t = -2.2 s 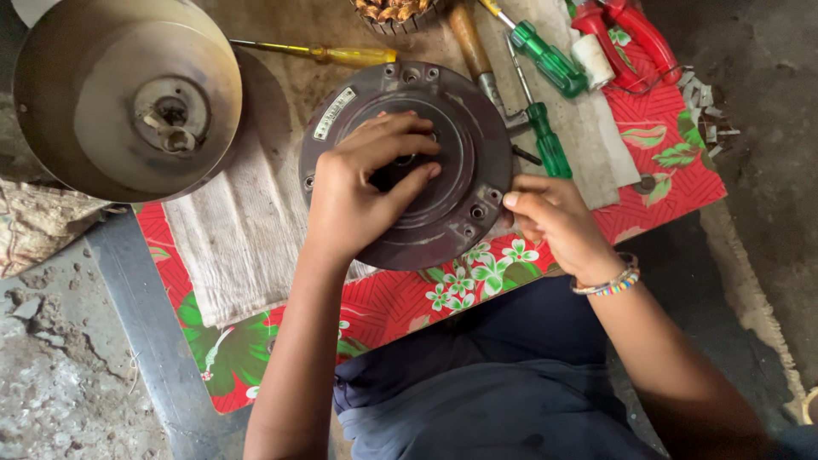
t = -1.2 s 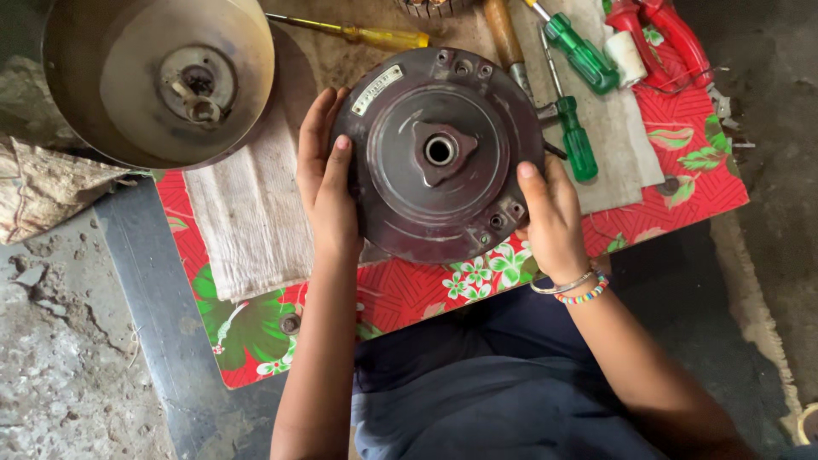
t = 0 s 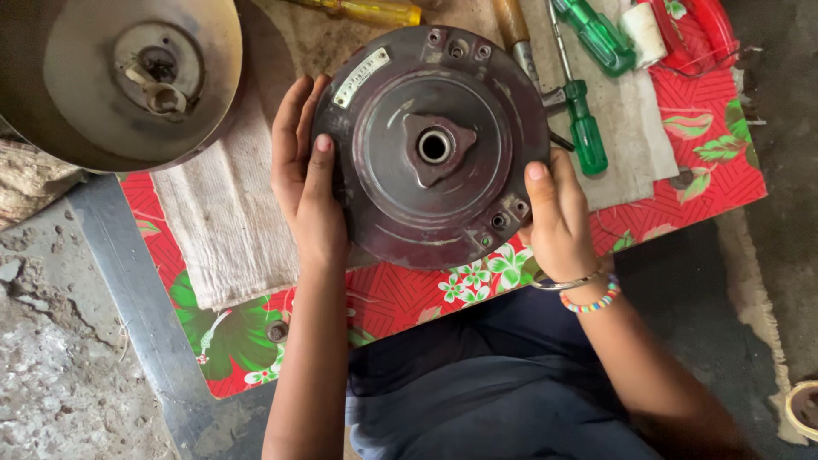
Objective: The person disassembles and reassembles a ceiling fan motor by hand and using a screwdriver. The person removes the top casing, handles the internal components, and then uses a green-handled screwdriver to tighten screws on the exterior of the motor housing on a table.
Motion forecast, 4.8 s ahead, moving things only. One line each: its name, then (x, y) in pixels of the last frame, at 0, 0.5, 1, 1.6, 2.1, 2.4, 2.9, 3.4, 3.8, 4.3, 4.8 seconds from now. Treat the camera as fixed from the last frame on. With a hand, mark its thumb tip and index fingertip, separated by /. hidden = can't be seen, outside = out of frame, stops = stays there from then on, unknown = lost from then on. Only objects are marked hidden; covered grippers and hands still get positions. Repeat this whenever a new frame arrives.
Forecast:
dark maroon fan motor housing: (431, 148) (433, 148) (423, 152) (427, 151) (431, 158) (437, 161) (436, 166) (437, 163) (439, 176) (433, 165) (439, 166)
small metal screw: hidden hidden (605, 136) (511, 213) (499, 218) (507, 218) (492, 227) (495, 210) (507, 228) stops
left hand: (325, 136)/(300, 83) (357, 141)/(343, 90) (486, 179)/(476, 113) (484, 173)/(476, 110) (485, 173)/(477, 112) (485, 169)/(481, 115) (478, 166)/(486, 119) (478, 164)/(485, 115) (483, 166)/(488, 116) (479, 165)/(480, 113) (479, 162)/(485, 109)
right hand: (539, 164)/(522, 158) (533, 164)/(523, 159) (612, 139)/(577, 126) (521, 216)/(524, 176) (514, 226)/(496, 193) (511, 221)/(504, 201) (496, 228)/(507, 215) (502, 214)/(516, 211) (515, 248)/(539, 218) (528, 117)/(565, 20) (711, 57)/outside

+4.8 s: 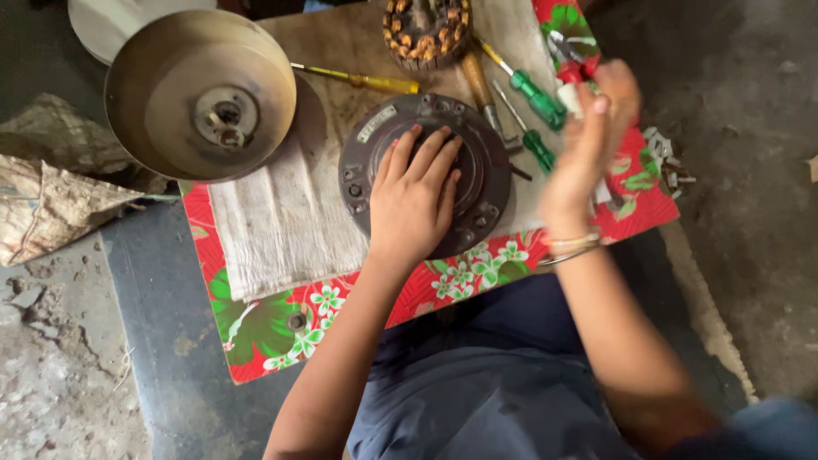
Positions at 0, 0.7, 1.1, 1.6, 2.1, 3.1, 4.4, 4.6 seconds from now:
green-handled screwdriver with bare steel shaft: (530, 138) (551, 143) (606, 156) (574, 201) (568, 205) (526, 191) (522, 199) (524, 200)
right hand: (591, 107)/(601, 70) (567, 157)/(560, 128) (624, 178)/(612, 148) (600, 214)/(578, 198) (592, 222)/(569, 203) (573, 193)/(546, 185) (561, 206)/(568, 185) (568, 189)/(545, 170)

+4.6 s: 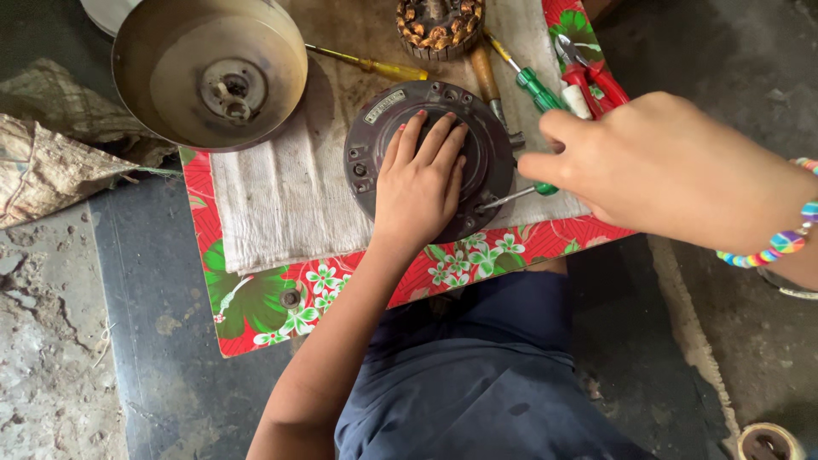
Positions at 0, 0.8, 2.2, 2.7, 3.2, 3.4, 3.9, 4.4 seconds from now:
green-handled screwdriver with bare steel shaft: (542, 188) (547, 193) (519, 187) (530, 188) (543, 189) (552, 177) (545, 169) (529, 183)
left hand: (459, 161)/(460, 123) (461, 161)/(407, 106) stops
right hand: (585, 180)/(563, 161) (561, 218)/(577, 179) (571, 190)/(568, 172) (563, 207)/(600, 174) (560, 210)/(503, 174) (519, 195)/(513, 139) (576, 180)/(547, 155) (546, 188)/(570, 171)

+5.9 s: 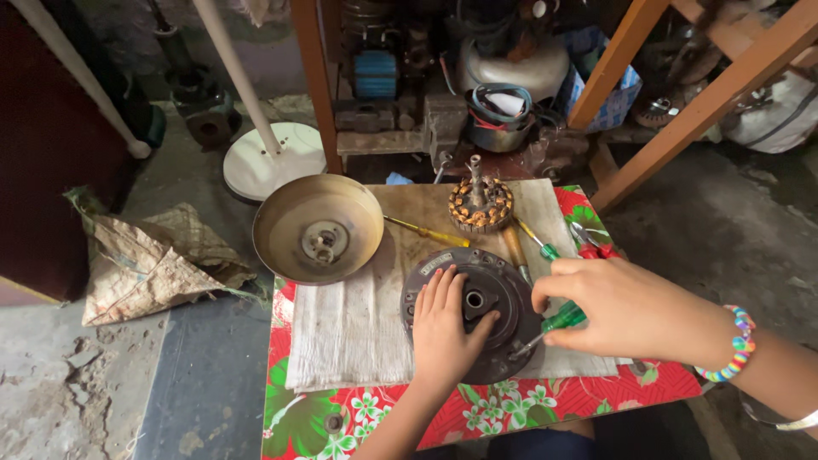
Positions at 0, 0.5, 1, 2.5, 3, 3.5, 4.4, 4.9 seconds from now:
green-handled screwdriver with bare steel shaft: (553, 326) (546, 343) (550, 334) (555, 329) (543, 333) (546, 340) (546, 323) (543, 336)
right hand: (557, 337)/(548, 314) (554, 355)/(523, 341) (556, 344)/(584, 324) (584, 337)/(558, 310) (534, 302)/(535, 284) (560, 353)/(538, 331) (556, 343)/(539, 309) (564, 348)/(536, 317)

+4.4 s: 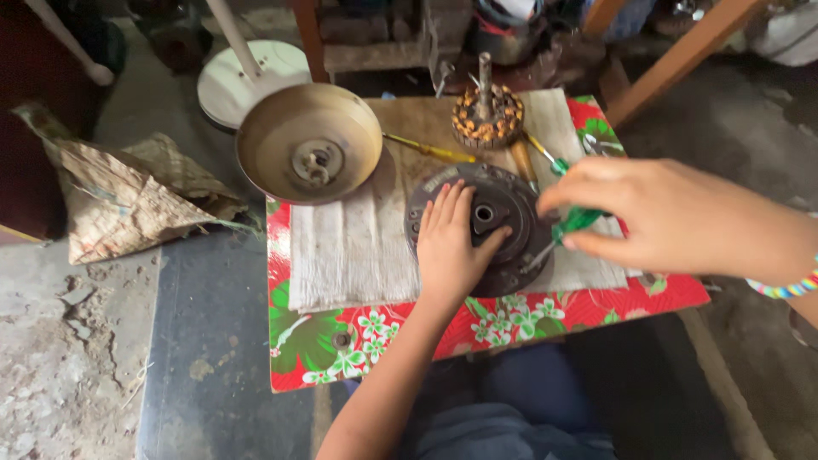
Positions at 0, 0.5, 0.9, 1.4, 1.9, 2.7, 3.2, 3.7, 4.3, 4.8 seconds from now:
green-handled screwdriver with bare steel shaft: (565, 229) (561, 242) (561, 235) (565, 238) (554, 252) (566, 248) (575, 246) (558, 236) (558, 235) (570, 240)
right hand: (576, 247)/(557, 216) (585, 252)/(554, 224) (567, 206)/(536, 155) (563, 218)/(558, 116) (593, 270)/(556, 275) (555, 251)/(517, 207) (538, 255)/(536, 233) (587, 243)/(557, 215) (562, 207)/(563, 160) (590, 240)/(568, 227)

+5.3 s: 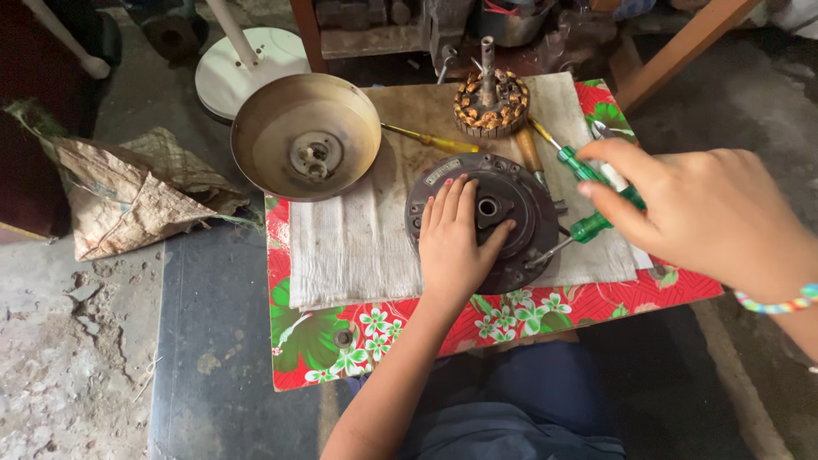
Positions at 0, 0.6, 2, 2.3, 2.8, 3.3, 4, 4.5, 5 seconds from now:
green-handled screwdriver with bare steel shaft: (583, 230) (580, 243) (577, 228) (583, 228) (585, 219) (648, 225) (630, 218) stops
left hand: (510, 224)/(470, 180) (509, 222)/(469, 178) (508, 221)/(467, 179) (507, 220)/(467, 177) (505, 220)/(467, 179) (497, 295)/(525, 247) (488, 281)/(526, 243) (467, 287)/(493, 244) (468, 276)/(409, 202)
right hand: (598, 193)/(598, 155) (562, 224)/(548, 184) (630, 228)/(595, 230) (607, 237)/(581, 216) (593, 176)/(598, 133) (670, 165)/(679, 176) (559, 238)/(540, 204) (545, 252)/(535, 240) (533, 269)/(527, 259)

